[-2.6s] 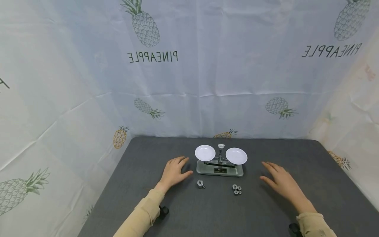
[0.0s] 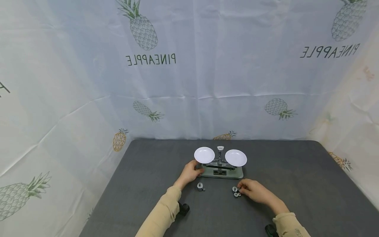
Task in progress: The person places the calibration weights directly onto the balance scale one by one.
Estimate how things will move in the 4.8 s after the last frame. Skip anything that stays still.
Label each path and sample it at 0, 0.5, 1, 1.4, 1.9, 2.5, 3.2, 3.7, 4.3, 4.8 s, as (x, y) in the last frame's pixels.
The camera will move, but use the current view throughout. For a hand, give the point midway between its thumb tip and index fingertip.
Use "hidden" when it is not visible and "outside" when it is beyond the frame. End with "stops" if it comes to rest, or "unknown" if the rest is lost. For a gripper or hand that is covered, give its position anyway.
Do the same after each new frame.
small steel calibration weight: (239, 190) (241, 183) (242, 174) (243, 163) (239, 156) (233, 155) (231, 156) stops
right hand: (239, 192) (242, 186) (242, 177) (244, 167) (240, 159) (234, 157) (232, 157) (234, 156) (237, 165) (237, 178)

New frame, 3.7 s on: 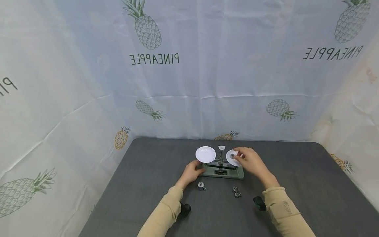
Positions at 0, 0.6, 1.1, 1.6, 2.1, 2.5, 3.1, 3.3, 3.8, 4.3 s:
right hand: (235, 156) (239, 164) (238, 177) (237, 186) (237, 191) (236, 192) (235, 191) (235, 192) (235, 190) (236, 186)

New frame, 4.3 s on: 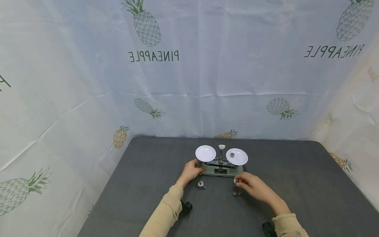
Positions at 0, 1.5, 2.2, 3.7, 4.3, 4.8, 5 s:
medium steel calibration weight: (236, 181) (241, 155) (237, 154) stops
right hand: (236, 184) (243, 157) (240, 156) (246, 159) (247, 173) (243, 188) (242, 191)

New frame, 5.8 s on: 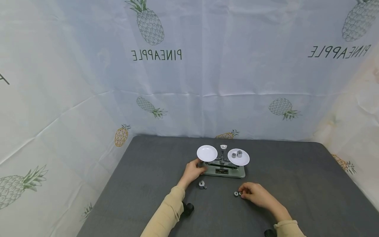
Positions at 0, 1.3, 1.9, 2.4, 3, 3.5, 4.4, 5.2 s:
very small steel calibration weight: (240, 193) (241, 169) (239, 158) stops
right hand: (240, 197) (242, 173) (239, 161) (237, 161) (238, 160) (240, 168) (237, 191) (237, 197)

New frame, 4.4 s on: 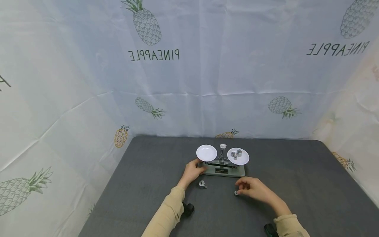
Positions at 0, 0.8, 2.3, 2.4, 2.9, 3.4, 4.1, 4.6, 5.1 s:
small steel calibration weight: (236, 193) (236, 192) (240, 162) (241, 160) (242, 156) stops
right hand: (237, 191) (237, 197) (241, 166) (242, 164) (242, 160) (243, 160) (254, 154) (252, 165) (245, 169)

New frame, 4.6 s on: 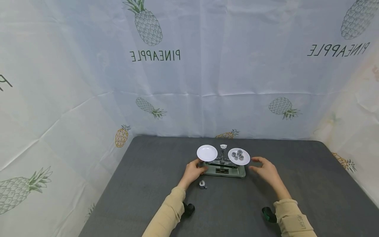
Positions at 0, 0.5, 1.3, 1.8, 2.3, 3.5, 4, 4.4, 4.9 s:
left hand: (207, 166) (207, 166) (207, 166) (207, 167) (207, 167) (203, 182) (203, 187) stops
right hand: (253, 165) (246, 169) (241, 170) stops

